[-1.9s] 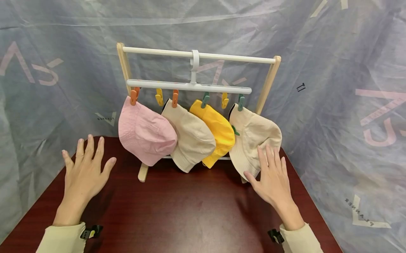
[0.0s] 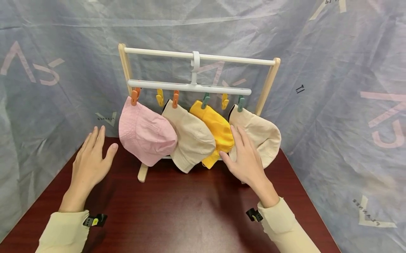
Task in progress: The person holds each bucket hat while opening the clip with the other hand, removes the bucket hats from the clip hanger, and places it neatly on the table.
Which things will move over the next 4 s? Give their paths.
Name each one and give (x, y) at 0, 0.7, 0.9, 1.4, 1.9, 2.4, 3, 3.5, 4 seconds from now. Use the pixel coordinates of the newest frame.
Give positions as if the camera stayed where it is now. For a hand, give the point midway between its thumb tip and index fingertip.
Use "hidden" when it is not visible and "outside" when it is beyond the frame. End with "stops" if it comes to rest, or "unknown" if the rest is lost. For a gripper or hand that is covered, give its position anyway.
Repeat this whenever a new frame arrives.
left hand: (108, 135) (111, 126) (112, 124) (113, 121) (116, 117) (119, 114) (120, 112) (121, 108) (123, 107)
right hand: (226, 138) (212, 130) (206, 127) (192, 122) (179, 117) (172, 111) (154, 108) (142, 108) (139, 103)

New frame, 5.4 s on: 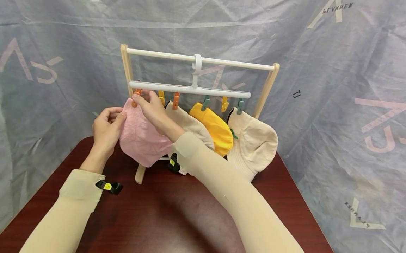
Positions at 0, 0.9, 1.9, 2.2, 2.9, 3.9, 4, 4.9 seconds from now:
pink bucket hat: (145, 135) (143, 137) (143, 138) (142, 139) (141, 140) (141, 142) (140, 142) (137, 143)

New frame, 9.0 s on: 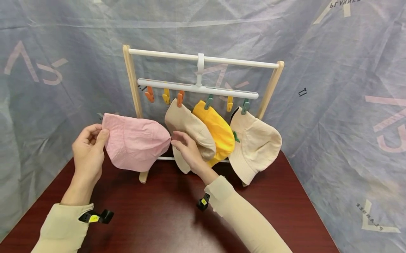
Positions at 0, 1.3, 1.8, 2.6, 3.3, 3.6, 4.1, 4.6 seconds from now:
pink bucket hat: (134, 142) (133, 145) (133, 145) (133, 147) (132, 149) (131, 150) (128, 153) (122, 155)
left hand: (107, 128) (104, 132) (104, 133) (103, 134) (102, 134) (99, 135) (91, 139) (85, 144)
right hand: (172, 137) (162, 158) (161, 160) (158, 163) (158, 167) stops

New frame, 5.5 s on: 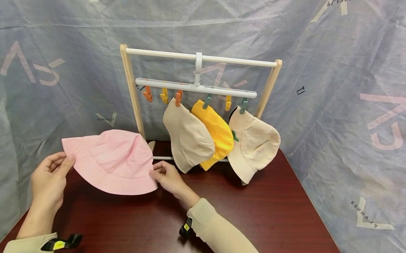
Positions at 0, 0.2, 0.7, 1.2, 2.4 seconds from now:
pink bucket hat: (114, 162) (113, 163) (109, 169) (106, 173) (98, 181)
left hand: (70, 155) (69, 158) (67, 167) (64, 173) (60, 180)
right hand: (150, 172) (149, 172) (146, 174) (143, 177) (134, 182)

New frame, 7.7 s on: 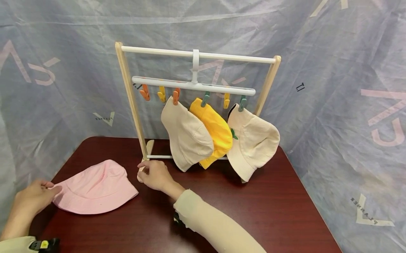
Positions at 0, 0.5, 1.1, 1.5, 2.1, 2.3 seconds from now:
left hand: (54, 187) (66, 174) (81, 163) (89, 157) (104, 149) (110, 146)
right hand: (139, 170) (151, 155) (166, 142) (173, 136) (181, 129) (183, 126)

